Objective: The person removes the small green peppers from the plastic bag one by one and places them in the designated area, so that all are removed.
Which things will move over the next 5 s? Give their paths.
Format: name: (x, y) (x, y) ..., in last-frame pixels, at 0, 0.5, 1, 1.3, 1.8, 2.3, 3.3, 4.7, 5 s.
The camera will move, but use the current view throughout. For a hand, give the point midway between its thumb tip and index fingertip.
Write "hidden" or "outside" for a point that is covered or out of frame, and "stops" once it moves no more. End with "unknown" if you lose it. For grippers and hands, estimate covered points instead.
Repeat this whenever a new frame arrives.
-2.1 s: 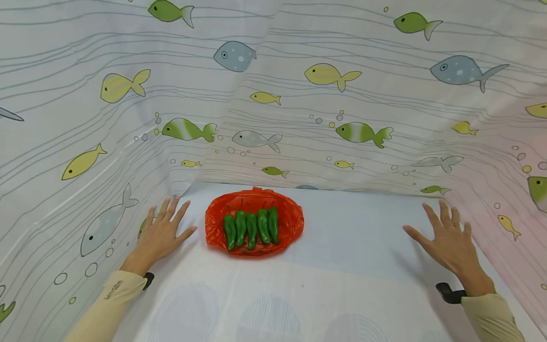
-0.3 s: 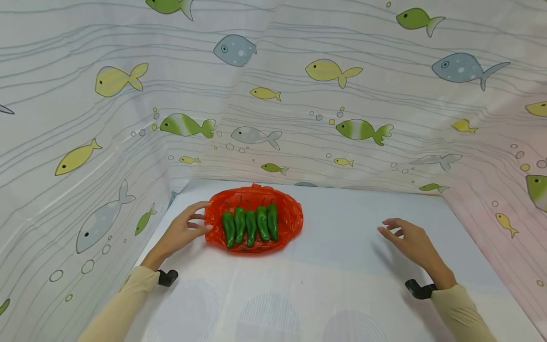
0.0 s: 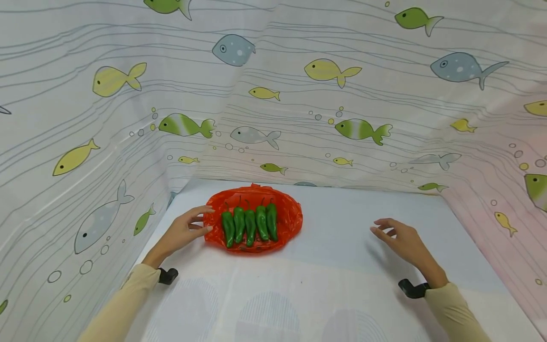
right hand: (370, 227) (359, 224) (342, 220) (330, 217) (313, 216) (298, 215) (274, 213) (265, 210) (264, 208)

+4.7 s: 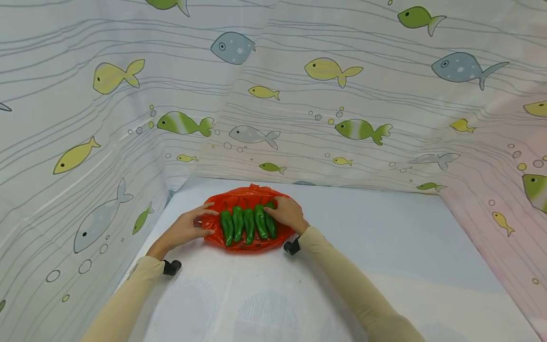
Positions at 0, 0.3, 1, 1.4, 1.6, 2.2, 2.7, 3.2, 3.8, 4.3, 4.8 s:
small green pepper: (271, 222) (271, 223) (271, 224) (270, 223) (270, 223) (270, 225) (270, 223) (279, 217) (294, 214) (308, 214) (326, 215)
right hand: (264, 209) (263, 208) (262, 208) (262, 205) (262, 206) (262, 206) (262, 202) (272, 195) (287, 193) (302, 194) (321, 195)

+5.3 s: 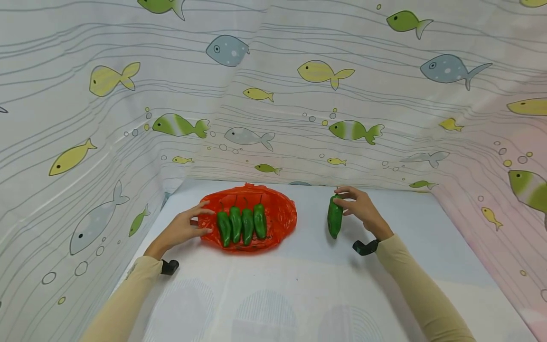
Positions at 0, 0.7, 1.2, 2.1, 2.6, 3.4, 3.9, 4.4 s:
right hand: (331, 197) (337, 199) (331, 201) (325, 205) (329, 202) (317, 197) (300, 200) (284, 205)

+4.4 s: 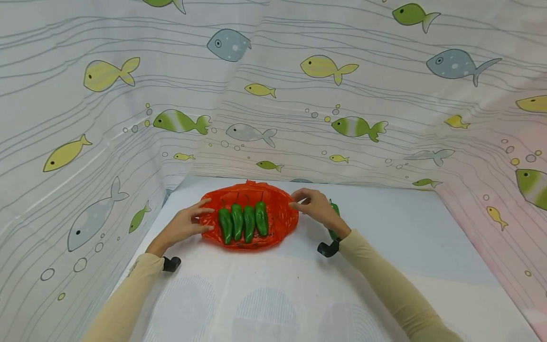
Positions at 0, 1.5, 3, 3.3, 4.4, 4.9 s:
right hand: (285, 203) (260, 210) (252, 206) stops

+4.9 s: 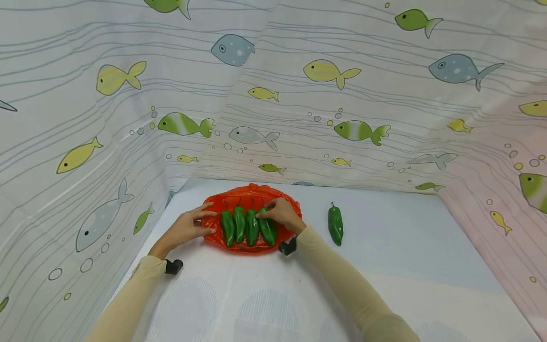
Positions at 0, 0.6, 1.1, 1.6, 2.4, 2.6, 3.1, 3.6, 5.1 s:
small green pepper: (267, 228) (268, 227) (276, 224) (284, 220) (300, 218) (304, 217) (315, 217) (328, 219) (361, 222)
right hand: (255, 213) (254, 209) (263, 207) (271, 201) (287, 197) (292, 198) (304, 198) (318, 199) (354, 200)

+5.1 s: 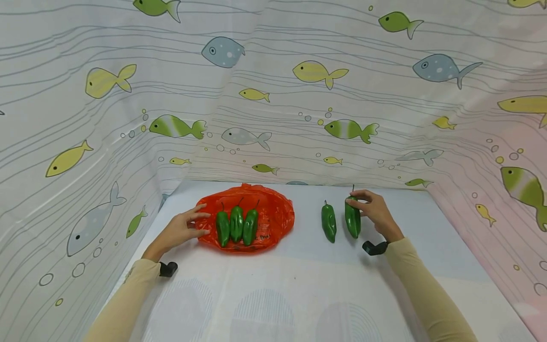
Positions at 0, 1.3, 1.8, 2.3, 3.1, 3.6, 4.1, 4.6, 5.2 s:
right hand: (346, 198) (338, 205) (339, 205) (342, 204) (321, 197) (301, 201) (281, 204) (264, 212) (255, 217)

